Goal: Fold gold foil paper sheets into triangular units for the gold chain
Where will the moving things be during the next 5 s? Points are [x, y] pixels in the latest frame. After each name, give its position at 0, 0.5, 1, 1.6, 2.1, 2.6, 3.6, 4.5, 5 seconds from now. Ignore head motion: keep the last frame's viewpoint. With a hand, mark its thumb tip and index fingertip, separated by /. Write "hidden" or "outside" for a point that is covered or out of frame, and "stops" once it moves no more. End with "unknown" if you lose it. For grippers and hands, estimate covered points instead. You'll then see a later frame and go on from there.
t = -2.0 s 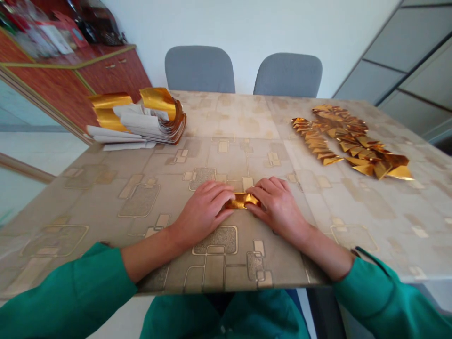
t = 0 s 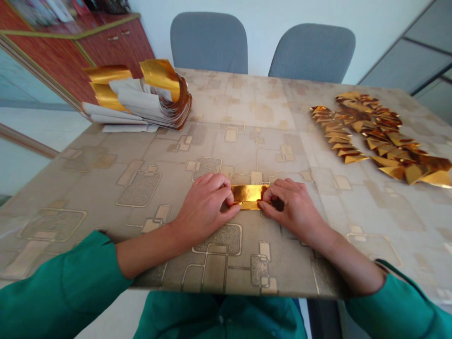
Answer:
left hand: [236, 205]/[229, 206] [235, 205]/[229, 206] [244, 211]/[253, 206] [245, 222]/[252, 211] [244, 221]/[252, 210] [236, 231]/[240, 213] [237, 236]/[246, 210] [242, 218]/[242, 216] [241, 216]/[240, 216]
right hand: [262, 201]/[267, 206] [262, 202]/[266, 205] [261, 202]/[266, 205] [267, 201]/[266, 198] [266, 201]/[266, 194] [275, 200]/[269, 192] [264, 198]/[266, 182] [267, 195]/[265, 197] [259, 201]/[258, 204]

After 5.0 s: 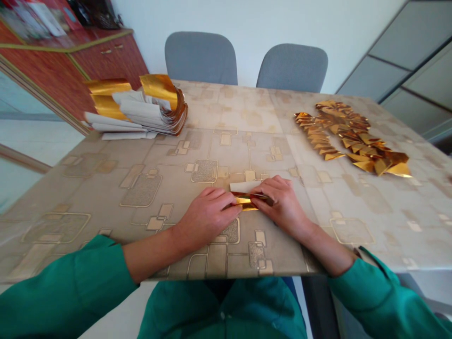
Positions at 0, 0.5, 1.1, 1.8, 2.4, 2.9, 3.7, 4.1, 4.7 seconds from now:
gold foil paper sheet: [245, 197] [247, 197] [248, 200] [251, 207] [250, 207] [245, 199] stops
left hand: [238, 210]/[237, 211] [239, 213]/[235, 214] [238, 211]/[247, 207] [238, 216]/[242, 213] [239, 217]/[244, 212] [238, 210]/[237, 212] [233, 210]/[230, 211] [232, 198]/[230, 197] [232, 194]/[235, 179]
right hand: [254, 196]/[252, 199] [256, 199]/[253, 200] [255, 207]/[254, 209] [280, 206]/[261, 198] [281, 212]/[262, 205] [248, 226]/[249, 212] [246, 222]/[249, 216] [245, 226]/[248, 216] [249, 218]/[249, 218]

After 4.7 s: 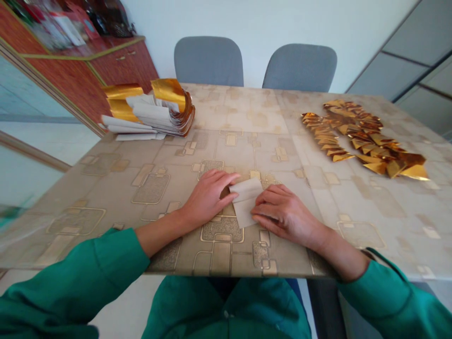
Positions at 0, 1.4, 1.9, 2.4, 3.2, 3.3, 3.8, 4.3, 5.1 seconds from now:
gold foil paper sheet: [247, 202] [252, 204] [254, 207] [250, 205] [254, 207] [256, 208] [253, 198] [252, 198] [250, 195]
left hand: [236, 193]/[240, 179] [249, 210]/[249, 206] [249, 213]/[251, 205] [241, 208]/[245, 209] [228, 210]/[243, 214] [231, 216]/[245, 220] [246, 224]/[258, 212] [237, 209]/[245, 200] [246, 206]/[244, 209]
right hand: [254, 218]/[254, 218] [261, 217]/[259, 217] [260, 202]/[254, 198] [258, 198]/[254, 196] [260, 192]/[255, 188] [263, 187]/[258, 183] [271, 208]/[260, 216] [270, 214]/[259, 221] [255, 217]/[256, 213]

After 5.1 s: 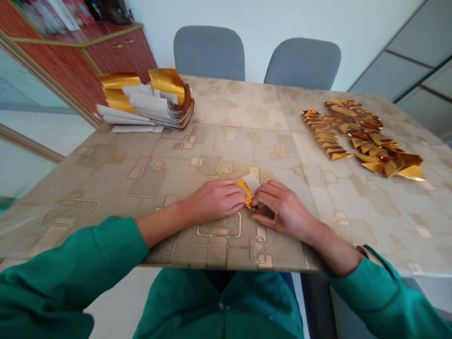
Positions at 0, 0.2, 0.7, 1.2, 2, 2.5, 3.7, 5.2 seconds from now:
left hand: [243, 202]/[242, 205] [248, 212]/[247, 205] [247, 202]/[244, 204] [246, 199]/[243, 201] [246, 202]/[251, 201] [226, 201]/[240, 200] [249, 202]/[247, 203] [236, 223]/[251, 213]
right hand: [252, 213]/[254, 209] [254, 208]/[256, 211] [253, 205]/[260, 210] [255, 201]/[261, 209] [255, 202]/[259, 205] [255, 202]/[258, 204] [259, 204]/[260, 206] [253, 202]/[257, 198]

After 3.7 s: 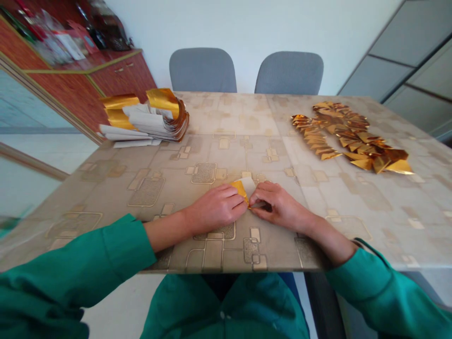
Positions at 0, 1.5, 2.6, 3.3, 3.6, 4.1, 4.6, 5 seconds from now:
left hand: [242, 205]/[241, 206] [232, 227]/[245, 216] [229, 223]/[238, 216] [232, 229]/[239, 216] [231, 231]/[237, 216] [229, 232]/[237, 215] [223, 228]/[234, 213] [229, 208]/[229, 208]
right hand: [253, 207]/[253, 208] [247, 205]/[250, 202] [253, 199]/[253, 202] [252, 215]/[243, 216] [256, 211]/[249, 216] [257, 210]/[252, 217] [256, 202]/[241, 199] [251, 205]/[244, 202]

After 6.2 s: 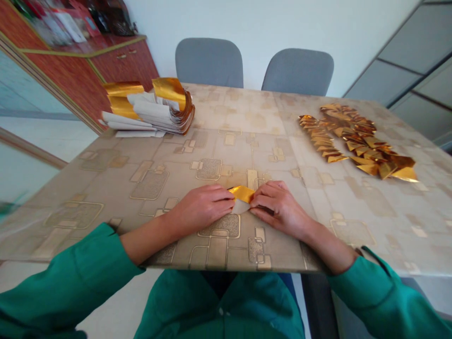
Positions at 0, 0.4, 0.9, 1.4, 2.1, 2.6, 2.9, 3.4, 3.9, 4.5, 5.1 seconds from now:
left hand: [231, 207]/[234, 206] [238, 212]/[237, 211] [238, 224]/[244, 213] [237, 223]/[243, 217] [237, 223]/[245, 216] [238, 223]/[247, 215] [239, 224]/[247, 216] [233, 234]/[241, 217] [245, 211]/[243, 209] [244, 208]/[237, 208] [246, 218]/[239, 213]

